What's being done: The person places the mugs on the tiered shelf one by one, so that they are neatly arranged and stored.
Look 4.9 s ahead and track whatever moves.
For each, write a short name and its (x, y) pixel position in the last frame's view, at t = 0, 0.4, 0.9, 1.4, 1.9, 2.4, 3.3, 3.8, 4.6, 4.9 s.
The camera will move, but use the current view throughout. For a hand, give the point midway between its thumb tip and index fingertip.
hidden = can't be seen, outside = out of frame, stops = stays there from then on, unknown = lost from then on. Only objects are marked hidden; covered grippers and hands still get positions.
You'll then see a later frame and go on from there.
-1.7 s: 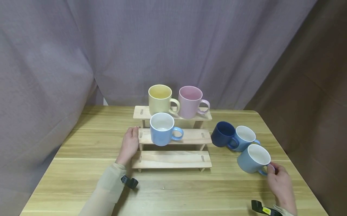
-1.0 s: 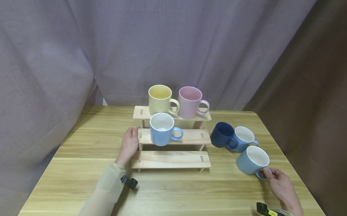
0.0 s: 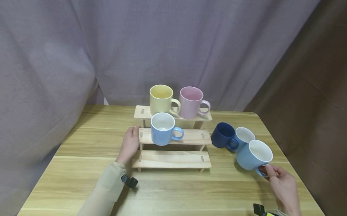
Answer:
light blue mug: (254, 155) (250, 150) (237, 142) (229, 137) (227, 134) (208, 129) (195, 130) stops
right hand: (271, 165) (267, 160) (254, 150) (246, 143) (245, 141) (226, 135) (212, 132) (212, 131) (231, 132) (235, 135)

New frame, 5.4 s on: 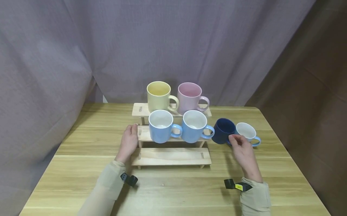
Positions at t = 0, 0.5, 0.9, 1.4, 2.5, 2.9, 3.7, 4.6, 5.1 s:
dark blue mug: (223, 131) (223, 131) (222, 130) (223, 130) (222, 132) (222, 134) (222, 136) stops
right hand: (237, 135) (238, 135) (239, 135) (238, 137) (237, 139) (234, 141) (233, 144) (235, 145) (236, 144)

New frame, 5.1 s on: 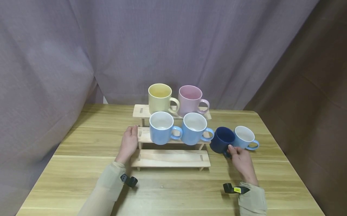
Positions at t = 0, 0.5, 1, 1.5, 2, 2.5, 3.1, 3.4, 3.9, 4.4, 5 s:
dark blue mug: (222, 140) (222, 140) (222, 141) (222, 141) (222, 142) (222, 144) (222, 146) (222, 146) (225, 146) (224, 147) (221, 150)
right hand: (235, 147) (235, 147) (235, 148) (235, 148) (235, 149) (235, 151) (236, 153) (237, 153) (240, 154) (240, 156) (238, 157)

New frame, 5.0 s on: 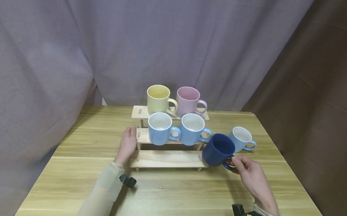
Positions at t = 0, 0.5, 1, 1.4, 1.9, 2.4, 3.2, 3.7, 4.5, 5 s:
dark blue mug: (219, 150) (211, 155) (189, 158) (174, 157) (165, 157) (163, 157) stops
right hand: (235, 157) (230, 162) (209, 162) (194, 161) (185, 161) (180, 161) (189, 156) (214, 146) (250, 141) (255, 141)

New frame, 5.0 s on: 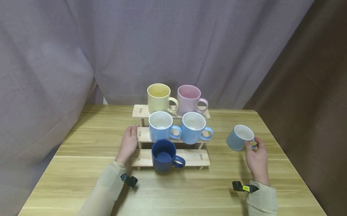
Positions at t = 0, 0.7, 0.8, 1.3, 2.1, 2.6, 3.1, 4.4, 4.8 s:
light blue mug: (240, 138) (240, 138) (240, 137) (240, 138) (239, 138) (239, 140) (239, 141) (240, 143) (233, 147)
right hand: (257, 139) (256, 139) (256, 139) (257, 140) (258, 142) (255, 145) (254, 148) (258, 151) (252, 154)

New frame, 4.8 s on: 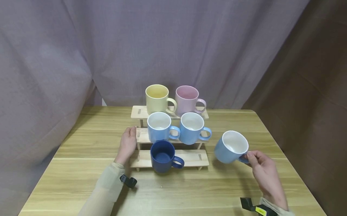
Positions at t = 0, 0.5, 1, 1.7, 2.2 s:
light blue mug: (232, 147) (215, 151) (204, 153) (200, 154) (198, 155)
right hand: (250, 153) (234, 154) (223, 154) (219, 155) (217, 155)

